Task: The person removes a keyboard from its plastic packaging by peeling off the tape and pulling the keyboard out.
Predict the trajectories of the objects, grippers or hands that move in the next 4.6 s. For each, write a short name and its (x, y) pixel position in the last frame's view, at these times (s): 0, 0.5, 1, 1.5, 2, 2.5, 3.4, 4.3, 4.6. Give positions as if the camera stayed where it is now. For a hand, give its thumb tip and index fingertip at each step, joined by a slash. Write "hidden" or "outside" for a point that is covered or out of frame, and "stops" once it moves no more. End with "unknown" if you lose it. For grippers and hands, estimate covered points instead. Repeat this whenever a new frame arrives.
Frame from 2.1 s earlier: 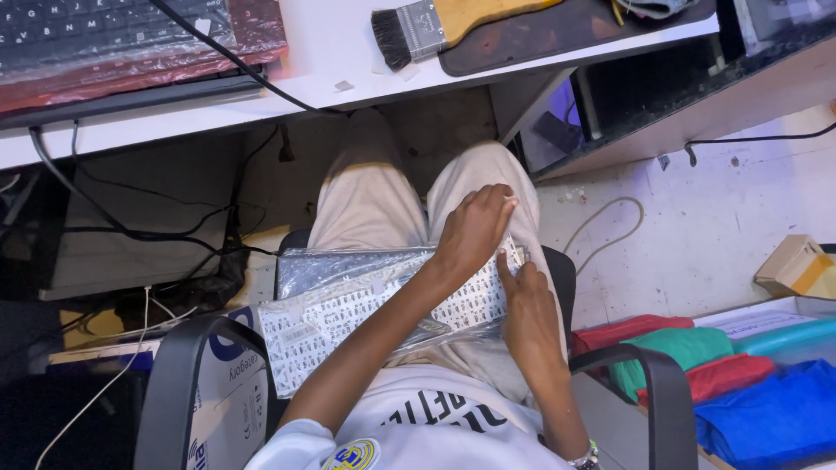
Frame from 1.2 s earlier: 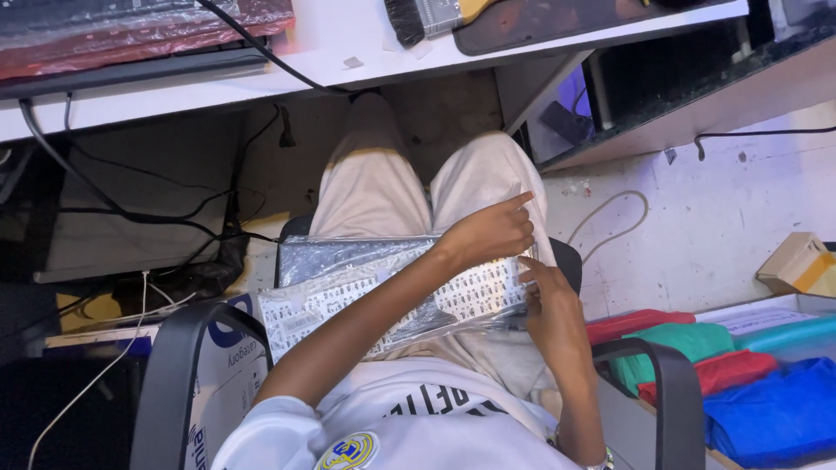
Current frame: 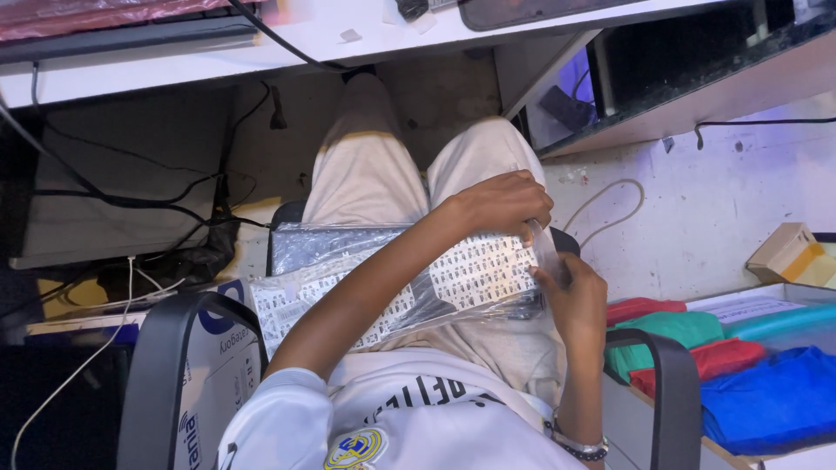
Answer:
left hand: (529, 249)/(532, 232) (529, 249)/(535, 234) (525, 226)/(529, 213) (517, 207)/(511, 217) (515, 200)/(512, 210) (517, 212)/(506, 215) (515, 241)/(545, 228) (532, 284)/(527, 236) (520, 269)/(526, 236)
right hand: (531, 267)/(554, 256) (543, 274)/(554, 261) (533, 271)/(553, 254) (542, 276)/(546, 262) (551, 285)/(542, 284) (542, 300)/(532, 295) (535, 315)/(521, 289) (351, 51)/(334, 6) (355, 37)/(347, 38)

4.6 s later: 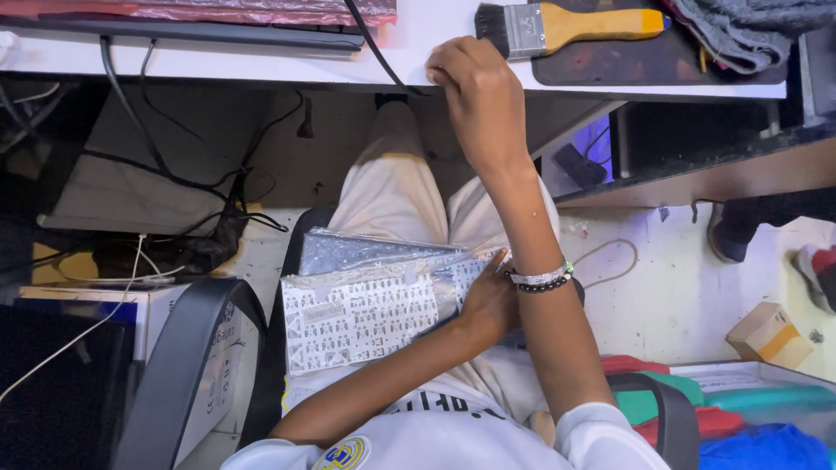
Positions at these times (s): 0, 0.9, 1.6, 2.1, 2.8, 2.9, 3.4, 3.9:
small piece of clear tape: (431, 69) (540, 300) (533, 304) hidden hidden hidden hidden hidden
left hand: (533, 304)/(541, 274) (537, 325)/(539, 265) (532, 327)/(544, 265) (531, 327)/(544, 269) (538, 327)/(539, 266) stops
right hand: (441, 71)/(435, 71) (538, 293)/(547, 301) (535, 302)/(544, 308) (541, 314)/(539, 314) (528, 302)/(551, 298) (526, 301)/(546, 297) (542, 271)/(563, 259) (517, 58)/(517, 56)

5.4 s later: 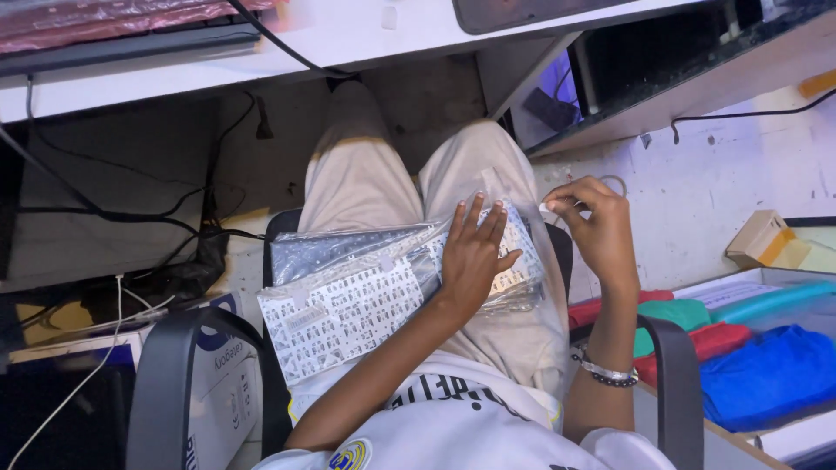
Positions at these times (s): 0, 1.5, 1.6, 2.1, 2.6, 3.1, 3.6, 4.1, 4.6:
small piece of clear tape: (545, 209) (504, 203) hidden hidden hidden hidden hidden hidden hidden
small piece of clear tape: (388, 17) (388, 17) (388, 17) (388, 17) (378, 20) (484, 102) (531, 244) (535, 261) (540, 267)
left hand: (523, 247)/(504, 212) (523, 252)/(501, 209) (524, 252)/(501, 209) (524, 254)/(501, 209) (515, 256)/(500, 211) (519, 248)/(500, 210) (502, 244)/(506, 223) (527, 302)/(524, 266) (523, 305)/(519, 268)
right hand: (546, 200)/(546, 197) (509, 241)/(510, 220) (506, 240)/(507, 213) (490, 192)/(493, 167) (386, 14)/(390, 13) (486, 69)/(489, 82) (535, 237)/(551, 232) (527, 273)/(552, 239) (542, 270)/(574, 241)

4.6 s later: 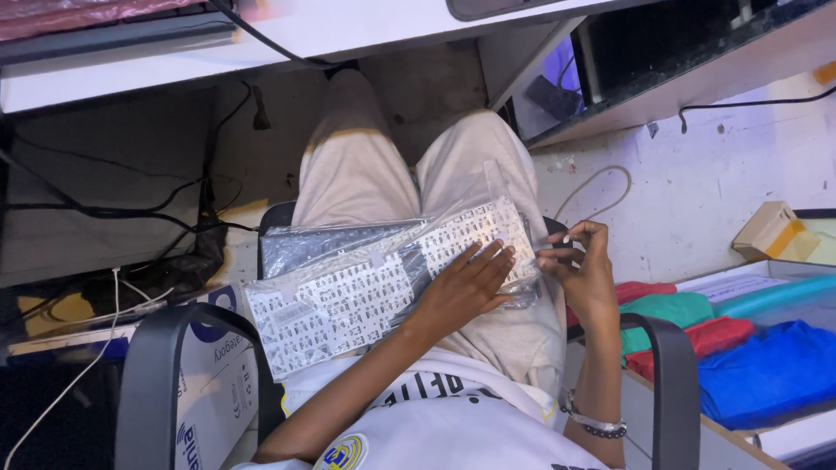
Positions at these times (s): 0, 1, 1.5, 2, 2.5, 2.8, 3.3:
left hand: (515, 299)/(512, 261) (502, 289)/(505, 280) (501, 293)/(517, 298) (502, 289)/(518, 290) (502, 288)/(519, 283) (502, 291)/(519, 285) (494, 297)/(519, 289)
right hand: (536, 263)/(569, 233) (516, 272)/(550, 237) (512, 273)/(547, 236) (492, 231)/(539, 203) (499, 223)/(536, 199) (507, 218)/(538, 200) (528, 269)/(570, 222)

